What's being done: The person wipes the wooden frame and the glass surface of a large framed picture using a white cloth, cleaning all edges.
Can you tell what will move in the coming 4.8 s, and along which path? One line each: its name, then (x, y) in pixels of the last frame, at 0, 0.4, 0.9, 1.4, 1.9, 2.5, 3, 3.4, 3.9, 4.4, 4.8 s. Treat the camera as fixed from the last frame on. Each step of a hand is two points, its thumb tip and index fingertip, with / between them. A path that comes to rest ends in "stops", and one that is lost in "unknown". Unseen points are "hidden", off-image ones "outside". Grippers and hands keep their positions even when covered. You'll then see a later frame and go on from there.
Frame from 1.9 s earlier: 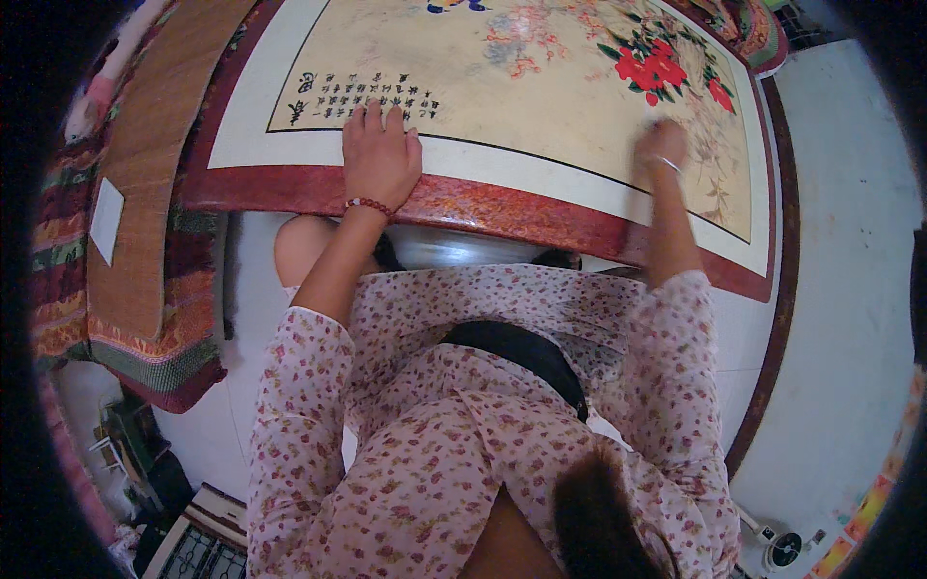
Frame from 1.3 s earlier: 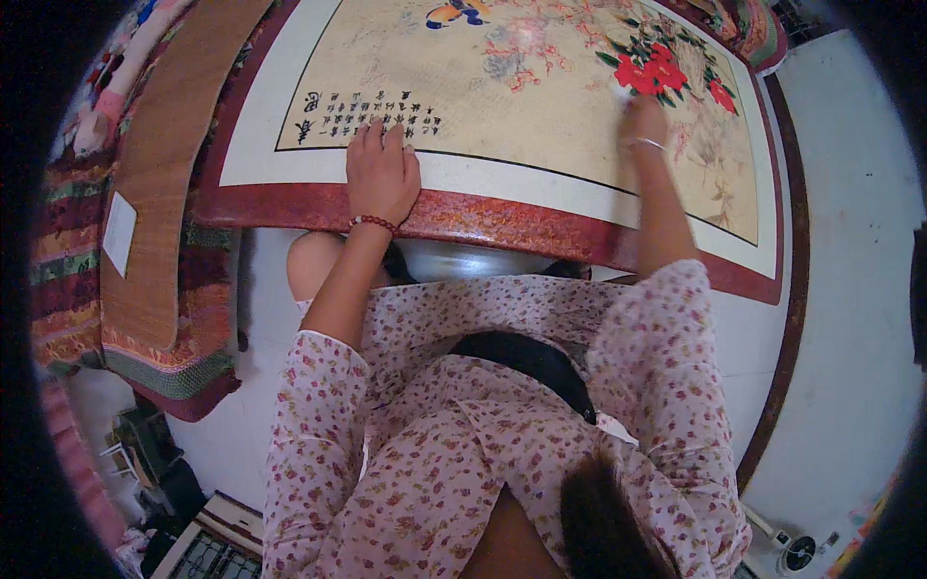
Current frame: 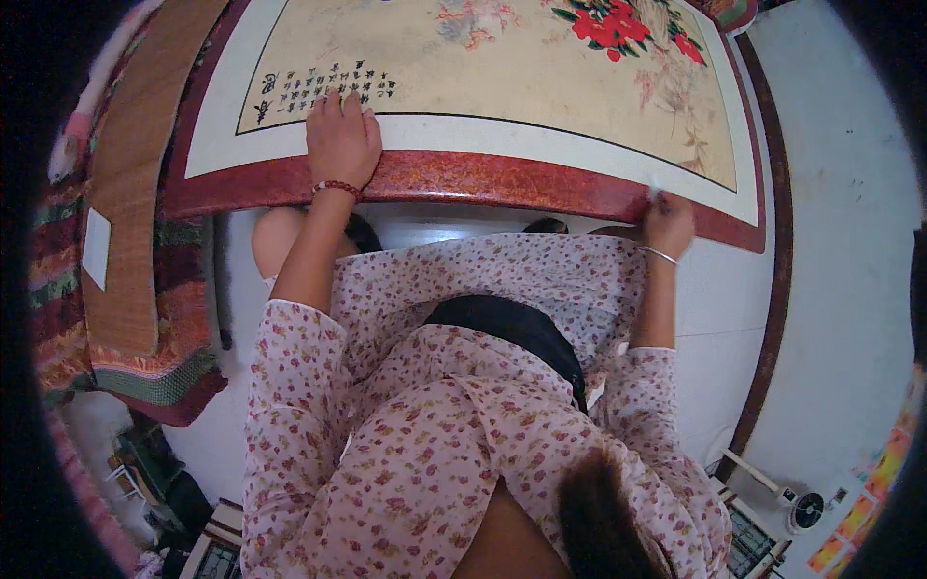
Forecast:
white cloth: (655, 194) (487, 166) (518, 127) (688, 171) (426, 161) (461, 150) (634, 161) (538, 167) (462, 154) (627, 155) (438, 162)
right hand: (652, 205)/(656, 195) (521, 186)/(512, 171) (536, 152)/(536, 148) (677, 177)/(679, 173) (464, 178)/(454, 167) (487, 169)/(480, 158) (630, 180)/(628, 172) (563, 192)/(555, 173) (484, 175)/(479, 160) (620, 175)/(620, 162) (474, 177)/(464, 167)

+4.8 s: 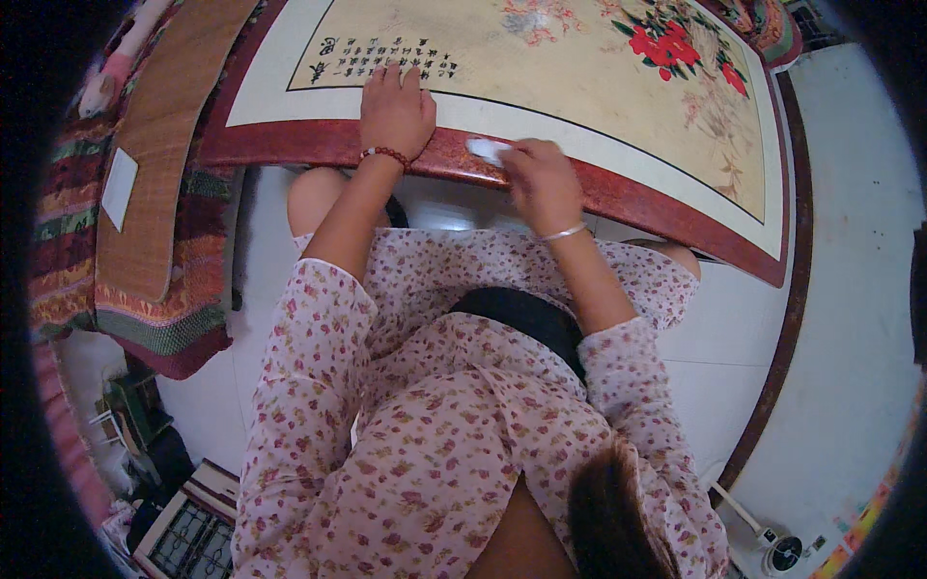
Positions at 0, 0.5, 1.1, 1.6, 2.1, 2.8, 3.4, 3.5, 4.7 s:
white cloth: (488, 151) (650, 147) (659, 149) (505, 161) (702, 182) (679, 152) (495, 154) (609, 128) (538, 149)
right hand: (521, 171)/(513, 159) (647, 172)/(646, 166) (657, 168)/(656, 162) (537, 185)/(525, 167) (697, 192)/(702, 189) (676, 166)/(676, 158) (533, 166)/(526, 156) (623, 145)/(618, 134) (561, 164)/(553, 152)

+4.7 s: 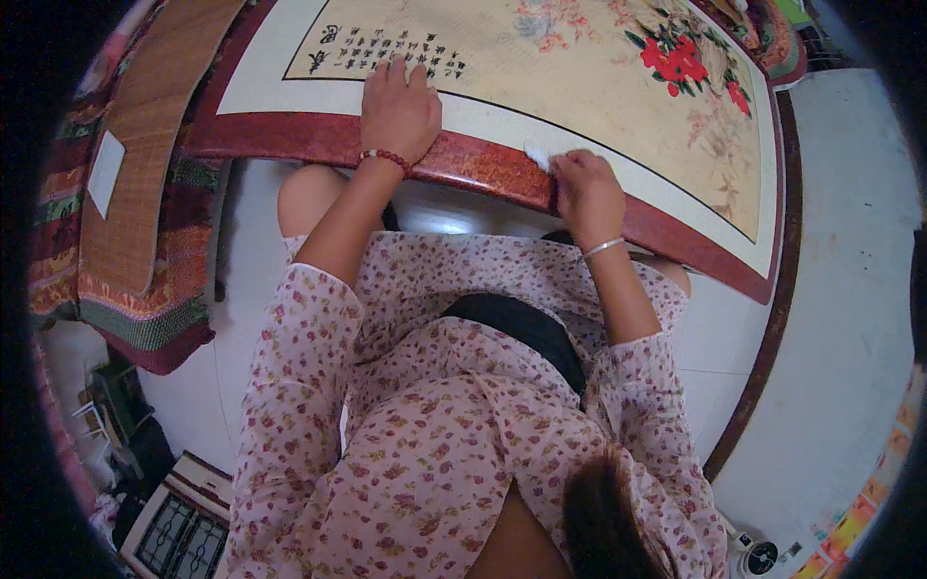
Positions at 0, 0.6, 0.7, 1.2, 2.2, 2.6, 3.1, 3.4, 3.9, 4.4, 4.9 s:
white cloth: (540, 156) (554, 153) (555, 132) (551, 146) (551, 149) (554, 122) (553, 122) (545, 167) (528, 164) (584, 131) (668, 181)
right hand: (562, 173)/(554, 160) (575, 171)/(568, 161) (573, 151)/(567, 141) (570, 163)/(566, 159) (573, 169)/(567, 157) (573, 145)/(568, 136) (572, 143)/(566, 133) (565, 185)/(561, 173) (561, 184)/(552, 170) (593, 157)/(591, 148) (675, 208)/(672, 188)

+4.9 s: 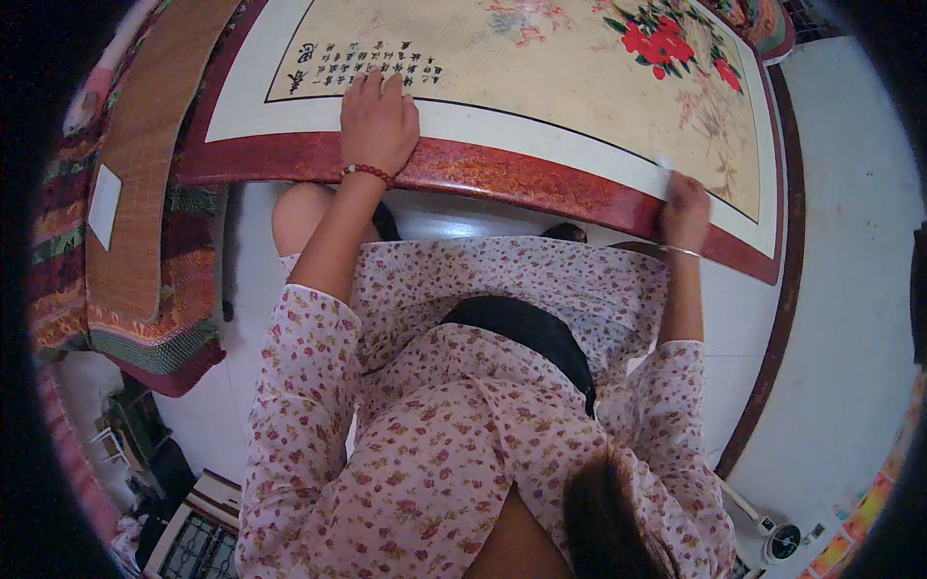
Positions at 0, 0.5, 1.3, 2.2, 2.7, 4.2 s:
white cloth: (665, 168) (442, 147) (569, 105) (574, 135) (680, 177) (705, 178)
right hand: (674, 195)/(670, 174) (487, 154)/(478, 138) (562, 128)/(577, 111) (553, 161)/(572, 136) (662, 192)/(678, 177) (694, 192)/(703, 185)

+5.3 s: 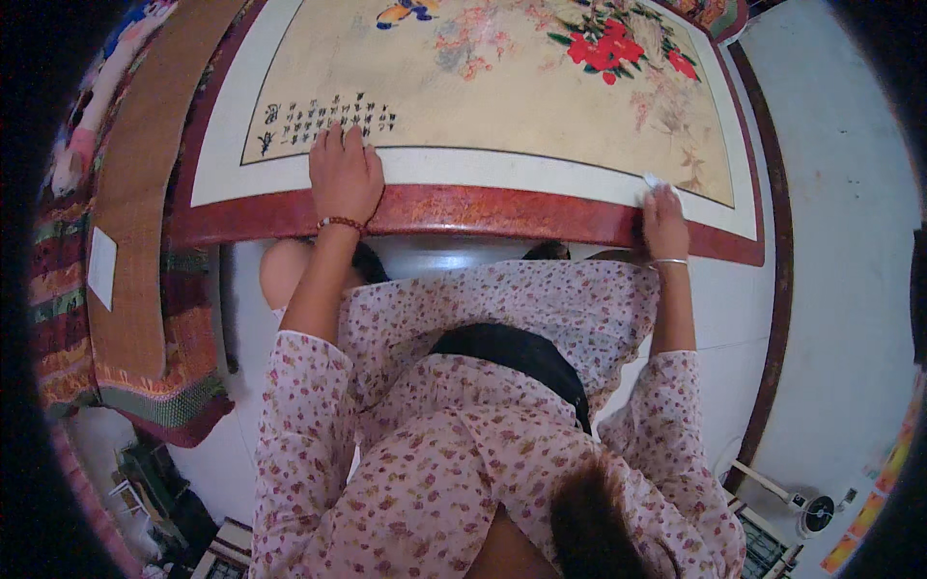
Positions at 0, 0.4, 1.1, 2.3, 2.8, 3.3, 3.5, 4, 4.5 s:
white cloth: (656, 184) (482, 189) (451, 192) (611, 199) (450, 158) (458, 155) (455, 164) (474, 131) (501, 176)
right hand: (641, 198)/(652, 182) (483, 226)/(483, 198) (440, 235)/(441, 203) (582, 215)/(594, 190) (441, 202)/(441, 170) (435, 199)/(443, 159) (441, 214)/(452, 171) (439, 181)/(464, 134) (467, 233)/(495, 174)

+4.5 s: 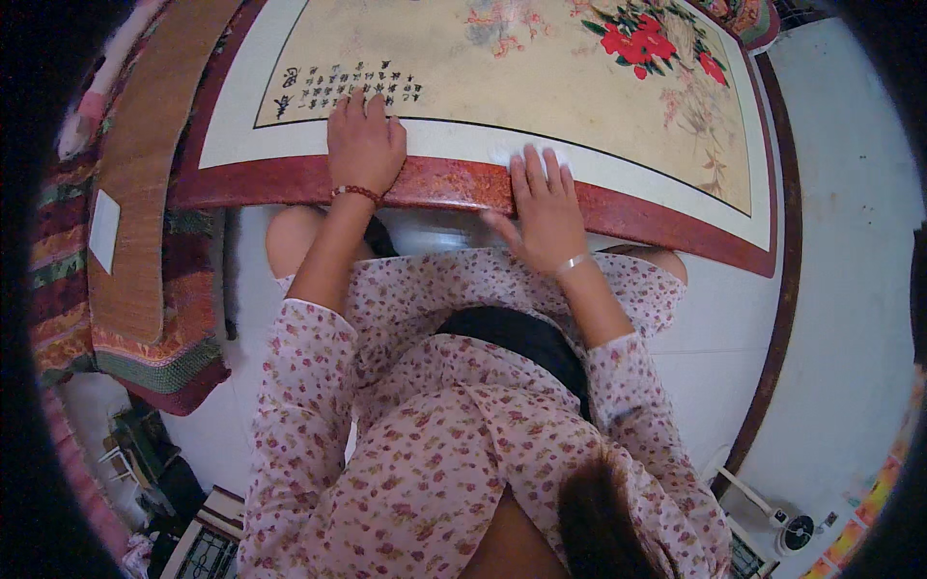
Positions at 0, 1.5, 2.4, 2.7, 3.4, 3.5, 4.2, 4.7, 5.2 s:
white cloth: (524, 158) (576, 111) (499, 185) (459, 126) (472, 157) (466, 156) (428, 184) (417, 199) (405, 125)
left hand: (388, 118)/(375, 93) (389, 118)/(375, 93) (388, 119)/(374, 96) (388, 116)/(375, 94) (480, 187)/(468, 147) (490, 194)/(469, 149) (460, 219)/(414, 167) (446, 246)/(419, 187) (446, 153)/(412, 112)
right hand: (485, 212)/(518, 155) (533, 143)/(568, 111) (464, 235)/(493, 177) (423, 182)/(444, 132) (604, 180)/(614, 161) (601, 185)/(612, 165) (609, 194)/(614, 175) stops

